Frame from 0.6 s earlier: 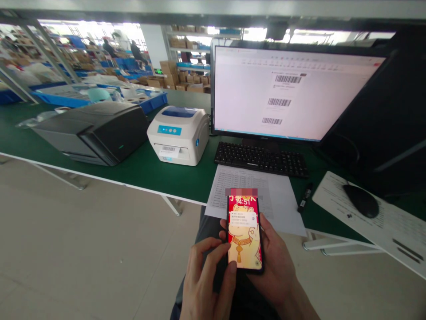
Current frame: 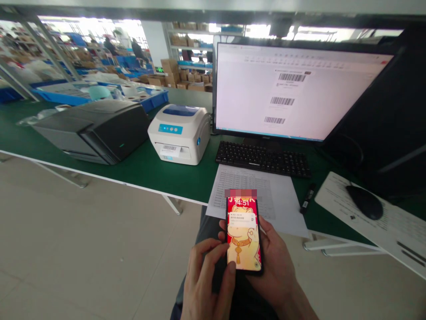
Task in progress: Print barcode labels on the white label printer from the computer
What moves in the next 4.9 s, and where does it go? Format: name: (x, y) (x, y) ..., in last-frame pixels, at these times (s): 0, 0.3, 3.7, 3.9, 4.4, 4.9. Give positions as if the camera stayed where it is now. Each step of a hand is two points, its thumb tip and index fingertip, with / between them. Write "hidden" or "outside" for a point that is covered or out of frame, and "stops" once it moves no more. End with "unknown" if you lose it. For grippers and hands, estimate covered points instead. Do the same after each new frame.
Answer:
dark smartphone: (243, 233) (243, 232) (130, 166) stops
left hand: (224, 262)/(226, 248) (221, 261)/(222, 249) (227, 162)/(219, 154) (228, 163)/(220, 155) (225, 163)/(220, 155) (223, 162)/(221, 155)

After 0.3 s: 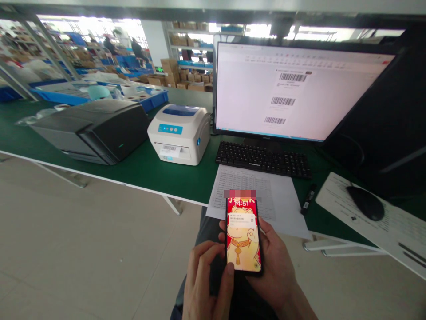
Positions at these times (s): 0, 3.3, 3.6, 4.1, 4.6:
dark smartphone: (243, 233) (129, 166) stops
left hand: (221, 263)/(222, 251) (227, 163)/(219, 154) (228, 163)/(220, 155) (225, 164)/(220, 155) (224, 162)/(221, 155)

